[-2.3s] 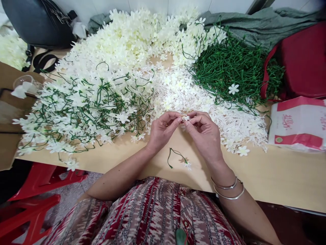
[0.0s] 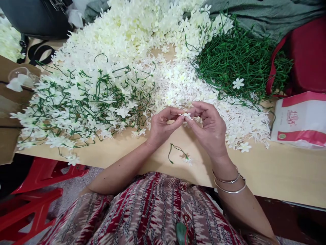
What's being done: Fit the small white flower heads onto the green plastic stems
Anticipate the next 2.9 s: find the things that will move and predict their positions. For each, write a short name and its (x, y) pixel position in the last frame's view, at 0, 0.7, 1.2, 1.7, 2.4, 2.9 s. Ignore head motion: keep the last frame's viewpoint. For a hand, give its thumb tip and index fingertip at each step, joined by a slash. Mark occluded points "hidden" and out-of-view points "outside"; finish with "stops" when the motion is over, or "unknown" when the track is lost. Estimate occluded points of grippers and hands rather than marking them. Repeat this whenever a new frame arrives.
small white flower head: (186, 116) (191, 116) (210, 113) (219, 109) (217, 108) (197, 120)
green forked stem with white flower: (178, 149) (178, 149) (178, 149) (183, 150) (189, 132) (181, 122)
left hand: (186, 118)/(185, 115) (186, 120)/(186, 114) (170, 161)/(174, 161) (177, 162)/(175, 161) (188, 144)/(185, 143) (183, 120)/(182, 120)
right hand: (187, 119)/(189, 110) (194, 116)/(193, 118) (206, 114)/(208, 114) (214, 108)/(217, 110) (215, 107)/(217, 109) (194, 121)/(194, 119)

